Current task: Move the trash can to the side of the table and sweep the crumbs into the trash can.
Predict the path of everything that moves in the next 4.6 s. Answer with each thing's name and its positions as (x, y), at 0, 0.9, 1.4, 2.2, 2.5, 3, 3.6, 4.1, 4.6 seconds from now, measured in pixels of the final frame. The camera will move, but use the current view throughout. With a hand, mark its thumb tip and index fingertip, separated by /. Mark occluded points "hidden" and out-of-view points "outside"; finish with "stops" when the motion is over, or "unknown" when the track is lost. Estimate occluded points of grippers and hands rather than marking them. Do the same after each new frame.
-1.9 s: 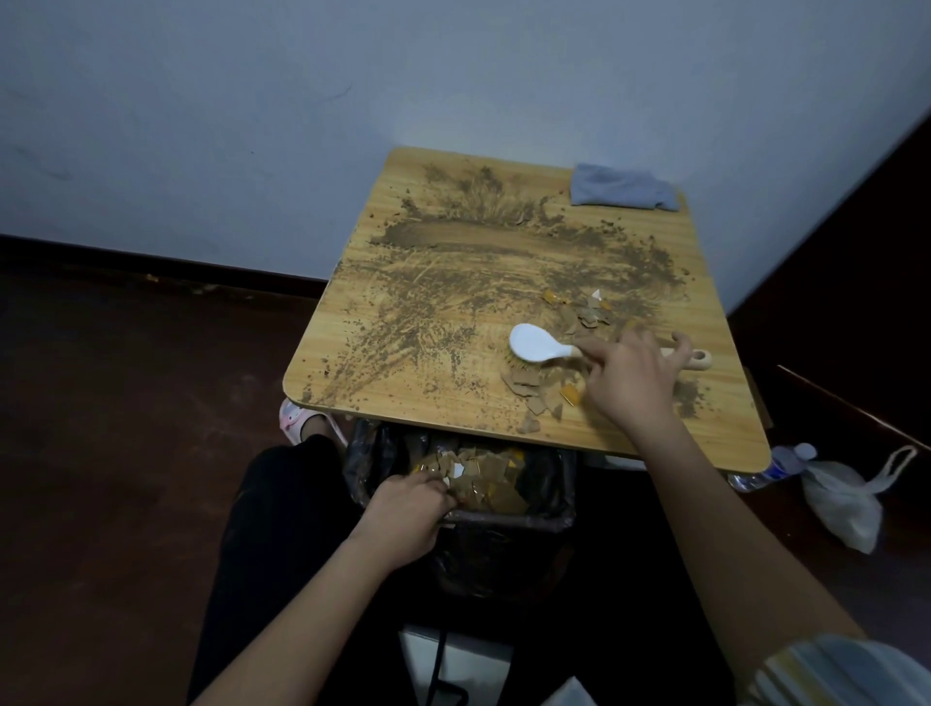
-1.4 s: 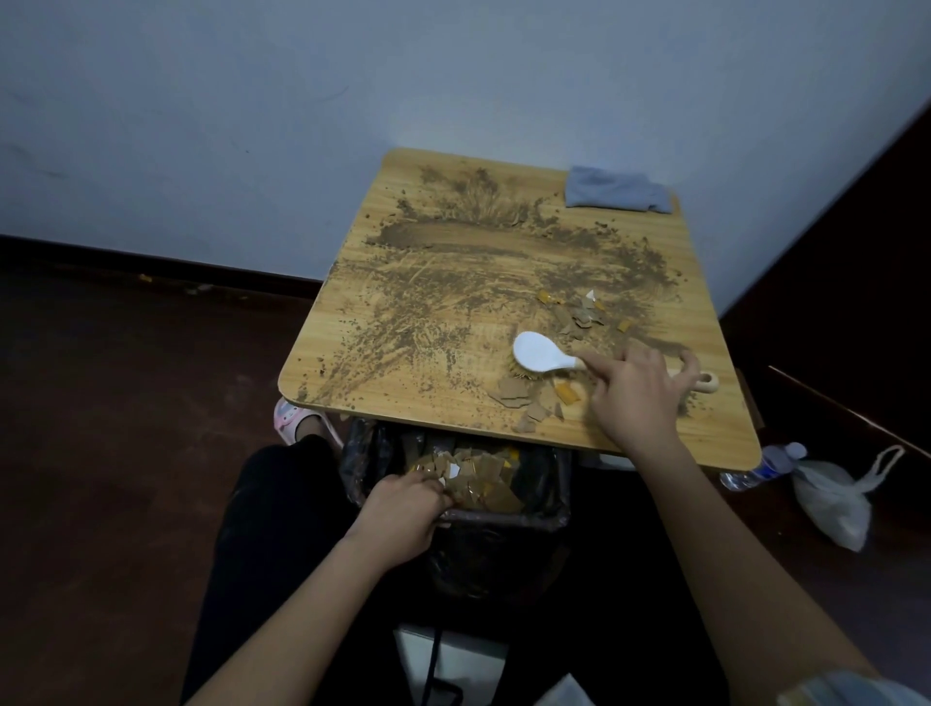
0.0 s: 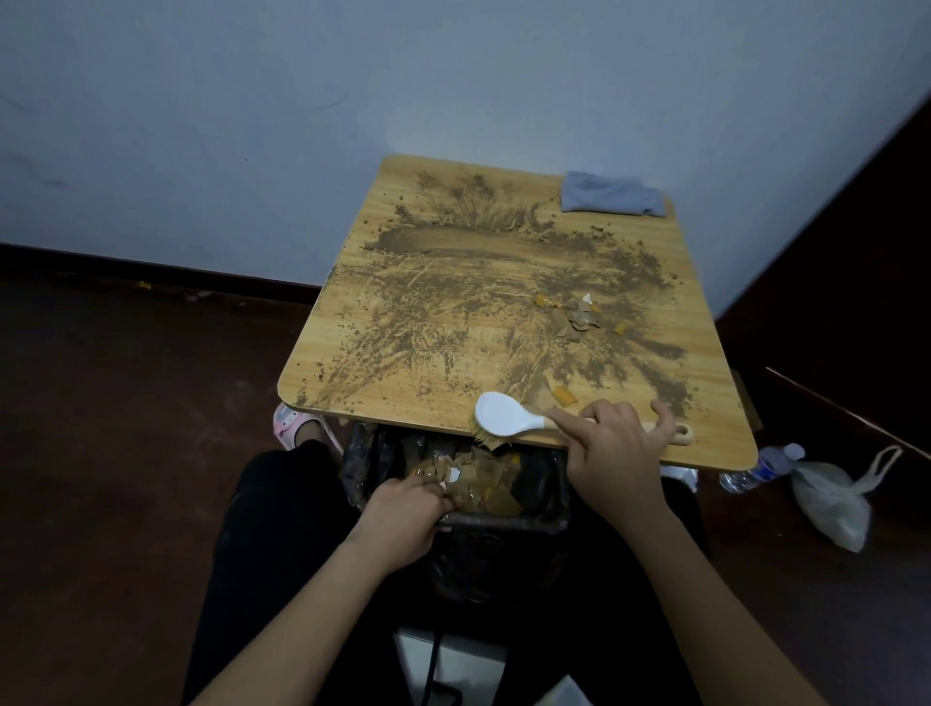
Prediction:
white scrub brush with wooden handle: (567, 424) (641, 396) (607, 425) (604, 449) (608, 394) (592, 428) (597, 417) (642, 318) (629, 314)
trash can with black liner: (460, 498) (467, 500) (469, 502) (474, 506) (473, 504) (471, 501) (473, 506) (481, 506) (482, 503)
pile of brown and orange cardboard scraps: (524, 419) (550, 402) (527, 428) (512, 457) (585, 320) (585, 320) (585, 320) (579, 316) (565, 330)
left hand: (438, 511)/(450, 503) (444, 510)/(457, 504) (446, 513)/(456, 510) (454, 516)/(470, 507) (450, 515)/(466, 509) (449, 511)/(464, 502) (454, 514)/(470, 505) (454, 513)/(468, 509) (455, 512)/(465, 511)
right hand: (579, 441)/(552, 421) (648, 417)/(630, 391) (625, 444)/(601, 424) (618, 462)/(595, 445) (620, 424)/(599, 392) (611, 448)/(586, 425) (612, 434)/(593, 411) (652, 332)/(633, 322) (630, 324)/(636, 327)

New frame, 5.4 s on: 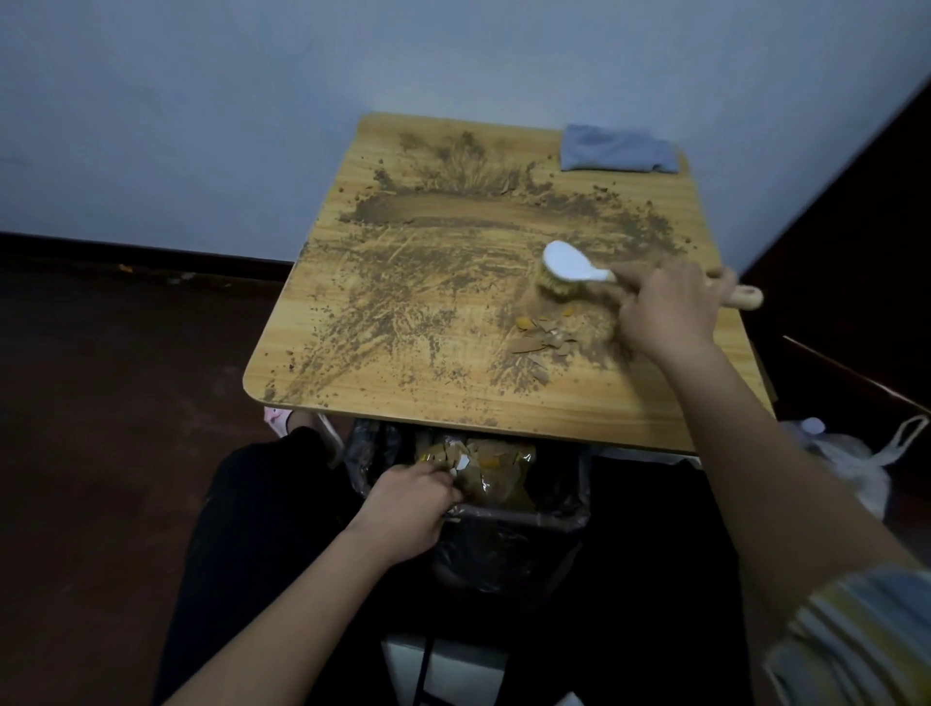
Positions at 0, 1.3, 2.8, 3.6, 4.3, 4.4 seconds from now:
white scrub brush with wooden handle: (633, 280) (671, 308) (630, 349) (591, 326) (601, 319) (605, 309)
pile of brown and orange cardboard scraps: (541, 336) (535, 371) (536, 370) (525, 372) (531, 373) (534, 369)
right hand: (633, 292)/(619, 270) (686, 318)/(660, 294) (632, 346)/(616, 343) (593, 335)/(580, 321) (606, 340)/(585, 309) (611, 327)/(588, 301)

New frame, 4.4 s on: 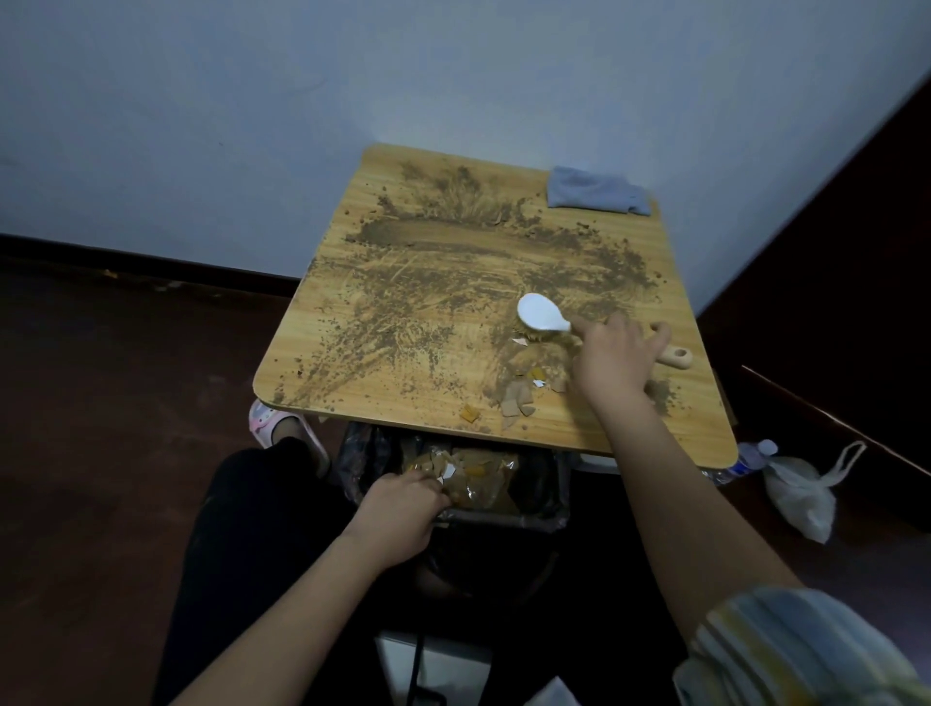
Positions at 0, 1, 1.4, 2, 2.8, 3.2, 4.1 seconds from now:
white scrub brush with wooden handle: (588, 330) (552, 369) (542, 386) (534, 398) (606, 375) (613, 381) (617, 403)
pile of brown and orange cardboard scraps: (522, 383) (506, 398) (499, 408) (497, 415) (520, 396) (521, 396) (511, 399)
left hand: (443, 507)/(448, 502) (431, 504)/(441, 499) (427, 507)/(438, 500) (424, 508)/(437, 501) (430, 507)/(443, 499) (436, 507)/(448, 500) (445, 511)/(453, 501)
right hand: (592, 347)/(573, 323) (558, 381)/(533, 357) (552, 405)/(525, 380) (545, 413)/(516, 390) (615, 395)/(593, 366) (620, 400)/(598, 373) (625, 426)/(600, 397)

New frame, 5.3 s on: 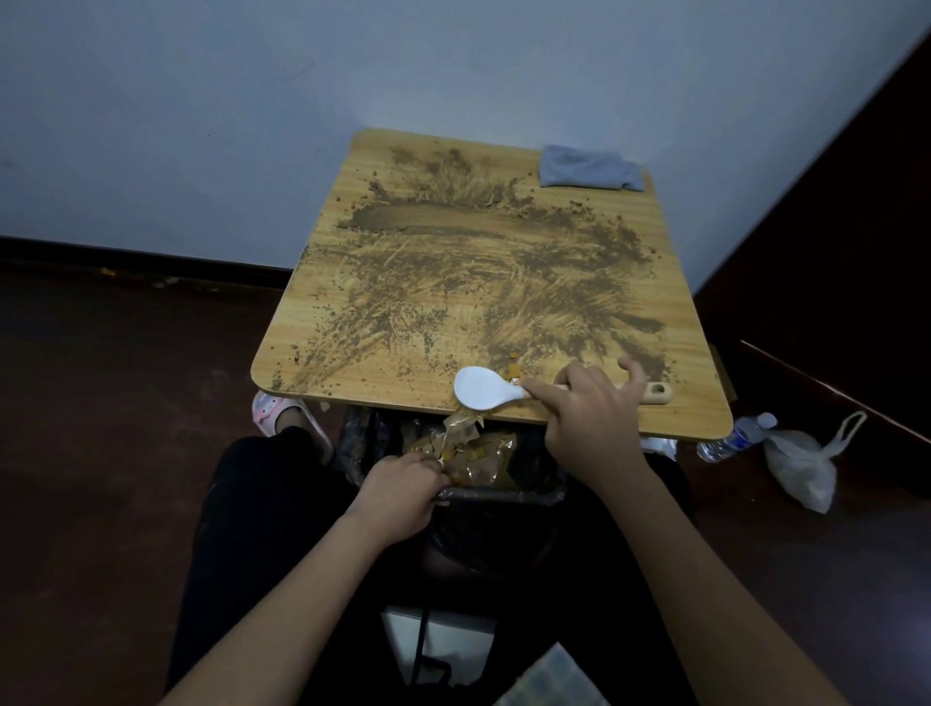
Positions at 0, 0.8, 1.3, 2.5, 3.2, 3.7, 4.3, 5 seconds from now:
white scrub brush with wooden handle: (547, 392) (591, 345) (608, 365) (604, 402) (596, 373) (580, 391) (580, 379) (573, 366)
pile of brown and orange cardboard scraps: (468, 421) (517, 381) (521, 394) (514, 410) (501, 400) (498, 415) (470, 460) (470, 460)
right hand: (566, 414)/(537, 391) (597, 363)/(575, 336) (615, 382)/(591, 359) (617, 427)/(591, 402) (605, 398)/(580, 372) (595, 419)/(568, 393) (589, 401)/(563, 375) (582, 371)/(559, 348)

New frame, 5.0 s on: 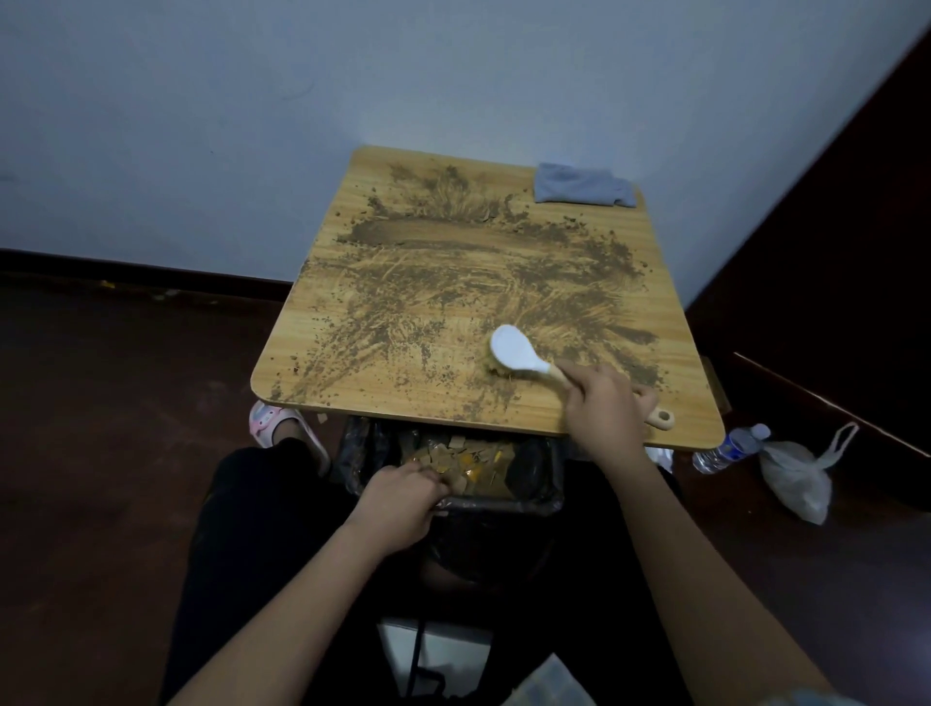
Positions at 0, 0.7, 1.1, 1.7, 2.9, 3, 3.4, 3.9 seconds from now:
white scrub brush with wooden handle: (567, 377) (527, 351) stops
trash can with black liner: (457, 486) (447, 494) (445, 509) (439, 523) (446, 492) (444, 487) (434, 405) (394, 195)
pile of brown and orange cardboard scraps: (468, 466) (468, 466) (460, 504) (454, 528) (441, 504) (440, 502) (428, 400) (396, 172)
left hand: (440, 499)/(446, 493) (425, 507)/(442, 498) (418, 543)/(443, 528) (413, 583)/(434, 551) (320, 457)/(303, 404) (311, 444)/(293, 389) (280, 321)/(256, 265) (264, 99)/(196, 41)
right hand: (576, 381)/(553, 359) (550, 436)/(556, 413) (530, 476)/(562, 453) (536, 511)/(545, 505) (552, 465)/(563, 440) (556, 453)/(567, 421) (561, 339)/(563, 309) (523, 163)/(528, 112)

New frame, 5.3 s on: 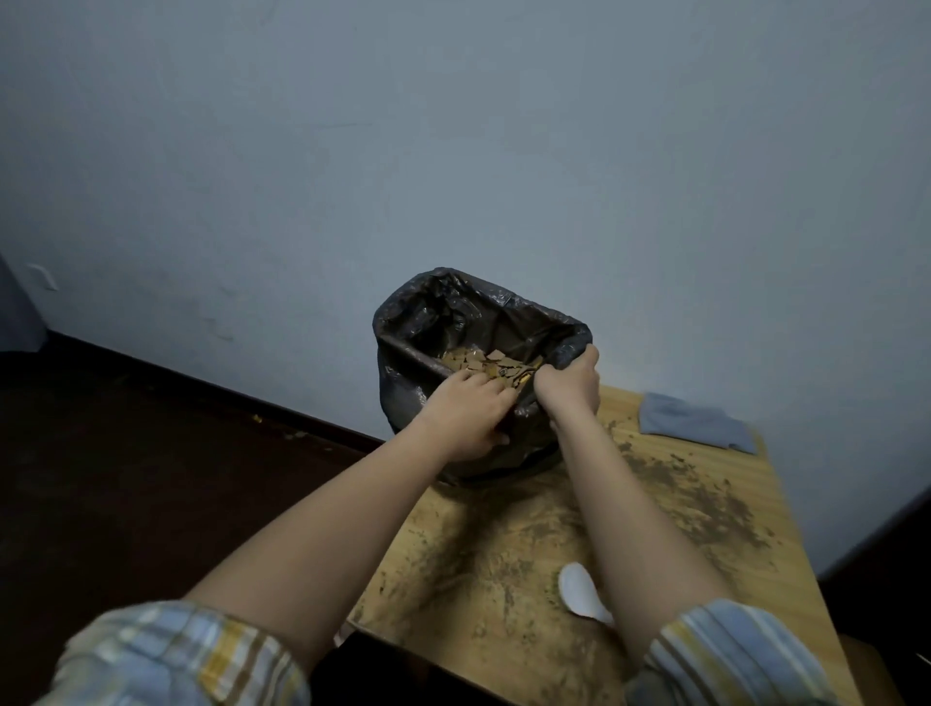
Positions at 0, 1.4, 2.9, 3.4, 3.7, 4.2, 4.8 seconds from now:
white scrub brush with wooden handle: (607, 619) (622, 625) (637, 446) (628, 437) (606, 451) (589, 468) (575, 490)
trash can with black liner: (480, 373) (503, 394) (475, 347) (482, 344) (486, 348) (471, 346) (436, 363)
pile of brown and orange cardboard scraps: (490, 368) (512, 397) (481, 349) (485, 347) (490, 351) (475, 349) (442, 365)
left hand: (510, 429)/(511, 390) (529, 444)/(533, 431) (476, 386)/(484, 380) (482, 385)/(489, 380) (486, 390)/(493, 383) (472, 391)/(479, 384) (439, 411)/(448, 401)
right hand: (554, 371)/(589, 349) (630, 628)/(647, 624) (642, 450)/(634, 448) (628, 435)/(626, 435) (606, 452)/(603, 443) (589, 468)/(584, 469) (577, 490)/(568, 485)

